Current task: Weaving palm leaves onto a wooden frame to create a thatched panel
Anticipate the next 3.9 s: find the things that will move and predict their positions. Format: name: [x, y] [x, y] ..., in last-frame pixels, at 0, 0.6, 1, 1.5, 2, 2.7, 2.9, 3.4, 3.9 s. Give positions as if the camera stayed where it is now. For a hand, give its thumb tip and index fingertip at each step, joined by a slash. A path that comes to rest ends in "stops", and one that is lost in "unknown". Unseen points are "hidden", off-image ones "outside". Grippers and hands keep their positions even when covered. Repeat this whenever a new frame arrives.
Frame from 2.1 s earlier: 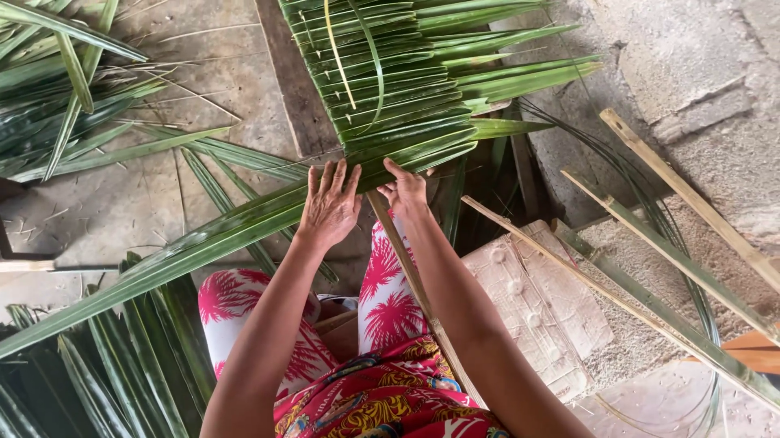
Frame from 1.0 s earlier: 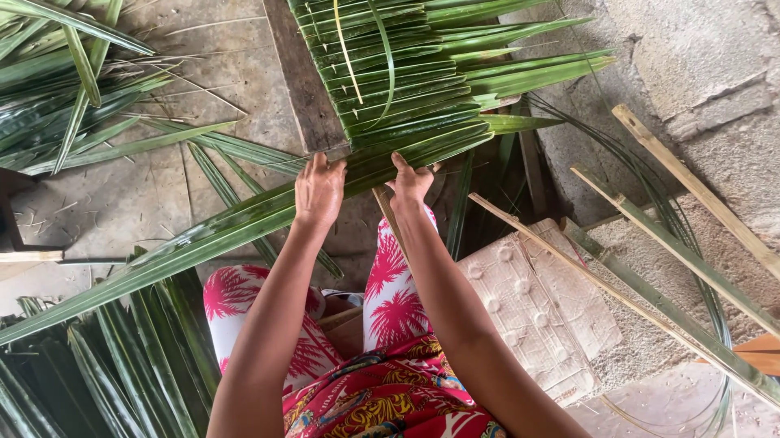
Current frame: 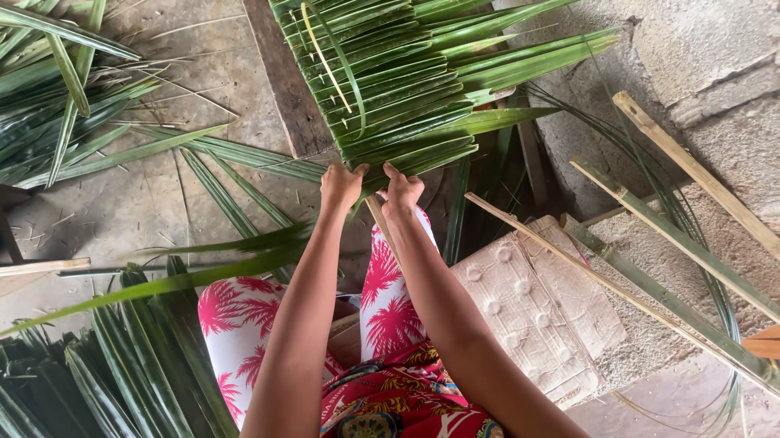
long green palm leaf bunch: [372, 178] [413, 160] [420, 153] [415, 153] [413, 154] [413, 162] stops
thatched palm panel on a bamboo slat: [384, 71] [384, 58] [383, 52] [377, 54] [380, 52] [375, 41] stops
left hand: [369, 165]/[353, 178] [370, 156]/[363, 163] [372, 152]/[363, 156] [368, 151]/[362, 155] [366, 150]/[360, 153] [361, 147]/[363, 152] [361, 143]/[360, 146] [338, 164]/[356, 154] [323, 154]/[355, 149]
right hand: [383, 161]/[395, 171] [386, 153]/[395, 165] [435, 145]/[421, 173] [435, 132]/[438, 146] [435, 133]/[443, 143] [432, 153]/[440, 161] stops

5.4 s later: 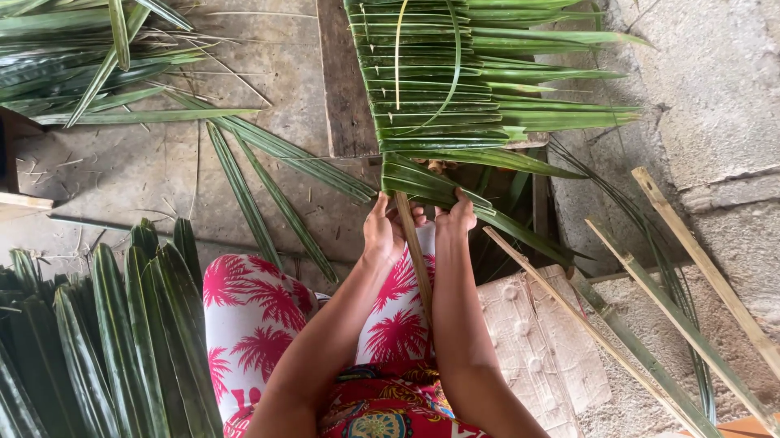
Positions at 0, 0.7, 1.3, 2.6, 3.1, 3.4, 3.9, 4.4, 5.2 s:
long green palm leaf bunch: [439, 189] [440, 179] [440, 171] [455, 162] [462, 162] stops
thin stitching strip: [455, 18] [455, 18] [455, 18] [455, 18] [455, 18] [455, 18] outside [427, 3] [472, 40]
thatched palm panel on a bamboo slat: [446, 71] [446, 71] [446, 71] [457, 72] [458, 74] [457, 73] [456, 71] [459, 78] [460, 79]
left hand: [384, 193]/[401, 195] [377, 179]/[405, 204] [382, 175]/[408, 201] [410, 151]/[399, 154] [417, 150]/[405, 151] [418, 147]/[409, 149] [401, 111]/[398, 107] [389, 86]/[393, 83] [410, 134]/[409, 134]
right hand: [461, 186]/[462, 196] [463, 174]/[469, 191] [465, 166]/[473, 181] [475, 149]/[484, 160] [445, 151]/[444, 166] [421, 143]/[443, 171] [424, 143]/[435, 169] [423, 150]/[443, 162] [427, 148]/[439, 163]

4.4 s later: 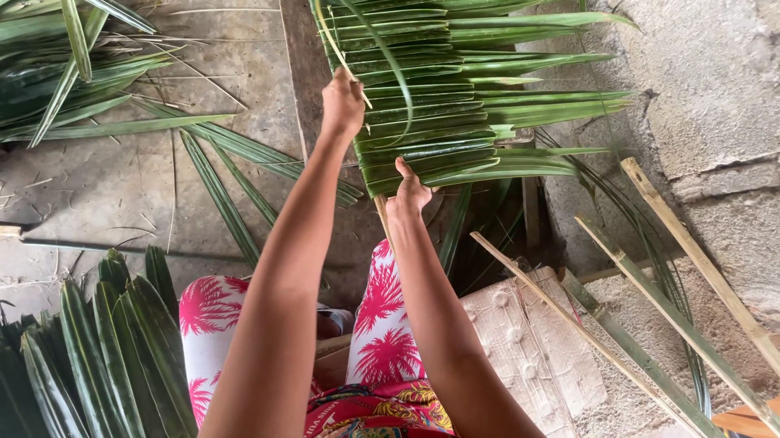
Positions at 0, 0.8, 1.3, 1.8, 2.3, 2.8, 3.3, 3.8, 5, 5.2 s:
thin stitching strip: [361, 17] [412, 60] [432, 46] [437, 73] [417, 98] [417, 100] [428, 99] [424, 96] [343, 143] [370, 114]
thatched palm panel on a bamboo slat: [422, 83] [423, 83] [425, 83] [421, 84] [426, 80] [422, 80] [421, 81] [418, 75] [392, 26] [395, 31]
left hand: [354, 89]/[358, 85] [380, 139]/[379, 139] [382, 144]/[378, 147] [378, 173]/[382, 173] [359, 190]/[361, 181] [372, 185]/[378, 190] [379, 181]/[381, 186] [364, 168]/[368, 170] [613, 271]/[623, 259] [454, 72]/[456, 87]
right hand: [395, 156]/[418, 165] [398, 153]/[414, 167] [399, 153]/[407, 166] [395, 149]/[414, 172] [402, 156]/[420, 175] [396, 148]/[417, 171] [393, 149]/[416, 168] [394, 146]/[407, 164] [395, 141]/[408, 161] [391, 144]/[390, 152]

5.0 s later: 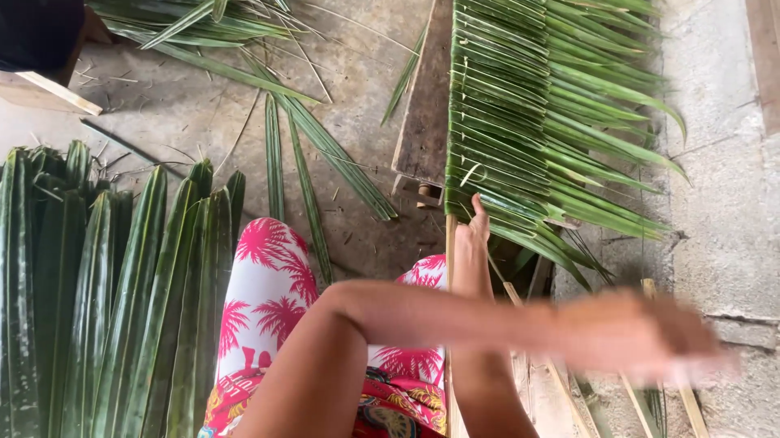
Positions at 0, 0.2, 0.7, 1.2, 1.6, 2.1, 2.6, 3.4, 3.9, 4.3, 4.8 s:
thin stitching strip: [473, 172] [484, 160] [501, 142] [519, 152] [503, 160] [493, 183] [495, 185] [532, 112] stops
thatched palm panel on a bamboo slat: [530, 103] [544, 108] [560, 119] [556, 118] [545, 120] [553, 116] [549, 116] [478, 113] stops
long green palm leaf bunch: hidden hidden hidden hidden hidden hidden hidden hidden [196, 313] [166, 323] [196, 323]
left hand: [702, 350]/[706, 346] [590, 158]/[584, 169] [475, 162]/[472, 155] [490, 214]/[500, 208] [479, 239]/[484, 242] [477, 267]/[487, 274] [484, 271]/[493, 275] [240, 228]/[246, 239] [240, 290]/[226, 294] [152, 274]/[147, 271] [243, 292]/[228, 282]
right hand: [477, 189]/[474, 209] [477, 189]/[468, 196] [479, 176]/[475, 197] [478, 202]/[474, 208] [475, 196]/[474, 205] [482, 186]/[480, 201] [487, 182]/[484, 196] [494, 209]/[485, 221] [490, 222]/[506, 220] [487, 225]/[499, 219] [222, 266]/[230, 261]

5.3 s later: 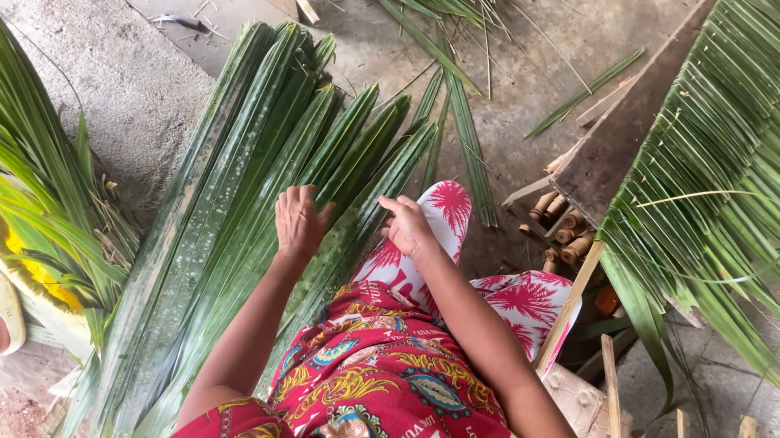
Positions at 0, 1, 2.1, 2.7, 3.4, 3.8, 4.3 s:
left hand: [330, 207]/[314, 192] [359, 207]/[359, 189] [307, 163]/[293, 157] [379, 217]/[375, 212] [372, 201]/[374, 174] [371, 203]/[374, 177] [364, 209]/[369, 182]
right hand: [380, 197]/[392, 199] [406, 187]/[430, 176] [398, 193]/[402, 195] [418, 188]/[409, 191] [391, 193]/[396, 197] stops

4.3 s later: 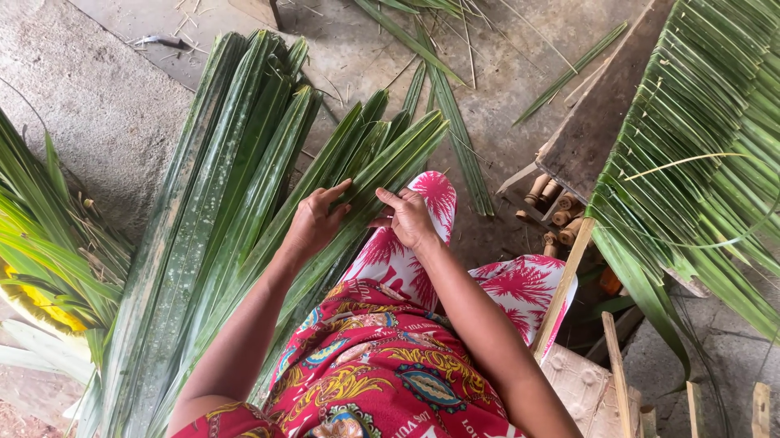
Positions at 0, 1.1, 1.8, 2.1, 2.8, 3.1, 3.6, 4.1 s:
long green palm leaf bunch: [339, 229] [343, 231] [340, 233] [338, 231] [337, 232] [349, 210] [551, 114] hidden
left hand: [348, 208]/[350, 181] [351, 213]/[355, 186] [353, 217]/[357, 191] [356, 215]/[357, 191] [365, 217]/[358, 192] [377, 213]/[361, 168] [462, 308]/[482, 284] [494, 280]/[504, 276]
right hand: [376, 189]/[381, 194] [385, 176]/[381, 187] [382, 180]/[382, 191] [384, 183]/[387, 194] [391, 184]/[394, 190] [425, 157]/[440, 166] outside unknown

